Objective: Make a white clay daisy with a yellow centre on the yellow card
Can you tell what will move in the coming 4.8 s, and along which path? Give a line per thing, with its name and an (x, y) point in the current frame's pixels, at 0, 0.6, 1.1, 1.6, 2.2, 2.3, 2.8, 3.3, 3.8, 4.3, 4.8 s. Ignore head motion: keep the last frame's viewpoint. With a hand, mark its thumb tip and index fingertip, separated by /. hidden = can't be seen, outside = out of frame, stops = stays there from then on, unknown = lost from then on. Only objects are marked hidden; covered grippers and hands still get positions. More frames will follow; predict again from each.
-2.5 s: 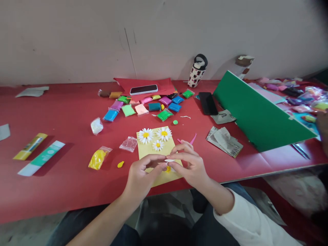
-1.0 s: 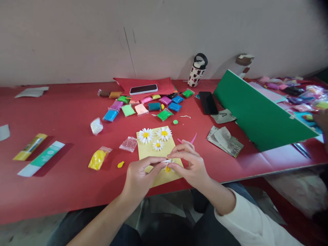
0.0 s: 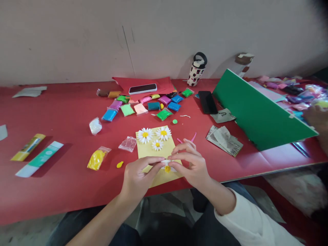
white clay petal: (166, 161) (166, 162) (168, 162) (167, 162) (166, 162) (165, 163) (165, 164) (165, 164) (165, 164) (167, 163) (177, 153)
left hand: (162, 163)/(163, 161) (164, 162)/(164, 156) (164, 163)/(164, 163) (163, 163)/(163, 163) (165, 163)/(164, 161) (166, 165)/(165, 158) (165, 164)/(166, 162) (165, 164)/(166, 162) (165, 165)/(167, 162) (163, 163)/(164, 159) (159, 159)/(160, 153)
right hand: (169, 161)/(168, 161) (171, 160)/(168, 161) (168, 162)/(167, 161) (169, 161)/(168, 162) (170, 160)/(169, 162) (170, 160)/(169, 163) (170, 162)/(167, 164) (168, 164)/(167, 164) (169, 164)/(168, 164) (172, 162)/(170, 163) (178, 155)/(177, 153)

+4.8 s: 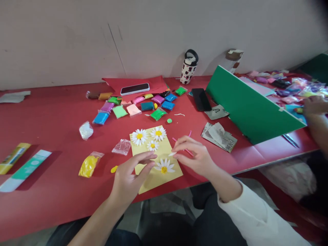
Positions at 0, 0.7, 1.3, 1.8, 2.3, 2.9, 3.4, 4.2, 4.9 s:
white clay petal: (172, 154) (165, 162) (164, 163) stops
bag of white clay: (86, 131) (86, 131) (86, 131) (86, 131) (86, 131) (86, 131) (87, 127) (148, 151) (121, 147)
left hand: (153, 162)/(154, 156) (159, 166)/(161, 157) (159, 168)/(163, 162) (159, 167)/(163, 161) (135, 152)/(139, 147) (97, 154)/(100, 143) (91, 137)/(93, 125) (150, 148)/(150, 152) (129, 143)/(123, 146)
right hand: (172, 157)/(171, 155) (170, 165)/(166, 166) (170, 165)/(166, 166) (170, 167)/(168, 168) (171, 153)/(168, 155) (165, 153)/(161, 154) (175, 139)/(171, 139) (161, 156)/(158, 154) (185, 135)/(180, 137)

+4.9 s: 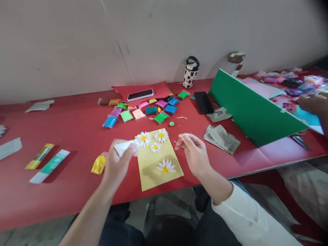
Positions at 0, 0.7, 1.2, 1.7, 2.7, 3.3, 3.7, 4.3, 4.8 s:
bag of white clay: (127, 147) (102, 139) stops
small lump of white clay: (181, 136) (163, 153) (161, 160) (182, 144) hidden hidden hidden hidden hidden
left hand: (134, 143)/(129, 146) (153, 158)/(155, 143) (156, 163)/(163, 160) (139, 152)/(141, 158) (156, 166)/(164, 158) (127, 151)/(152, 143) (131, 152)/(156, 144) stops
right hand: (183, 136)/(179, 138) (163, 153)/(158, 150) (158, 162)/(154, 163) (182, 135)/(184, 150) (158, 161)/(152, 167) (145, 204)/(135, 187) (150, 195)/(139, 181) (152, 201)/(141, 187) (149, 191)/(143, 176)

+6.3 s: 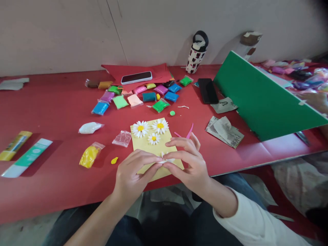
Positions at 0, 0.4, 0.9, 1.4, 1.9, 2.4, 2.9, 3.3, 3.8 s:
small lump of white clay: (162, 162) (163, 159) (164, 158) (160, 157) (160, 157) (160, 150) (160, 160) (160, 157) (160, 157)
left hand: (160, 163)/(164, 162) (157, 156)/(164, 161) (164, 163)/(167, 158) (157, 156)/(162, 160) (157, 155)/(163, 155) (158, 156)/(164, 151) (164, 161)/(165, 164) (164, 157)/(168, 160) (162, 159)/(166, 162)
right hand: (164, 160)/(163, 161) (169, 151)/(166, 158) (164, 157)/(166, 150) (174, 147)/(168, 146) (168, 154)/(166, 157) (169, 156)/(163, 153) (162, 161)/(159, 161) (165, 159)/(162, 162) (165, 160)/(162, 163)

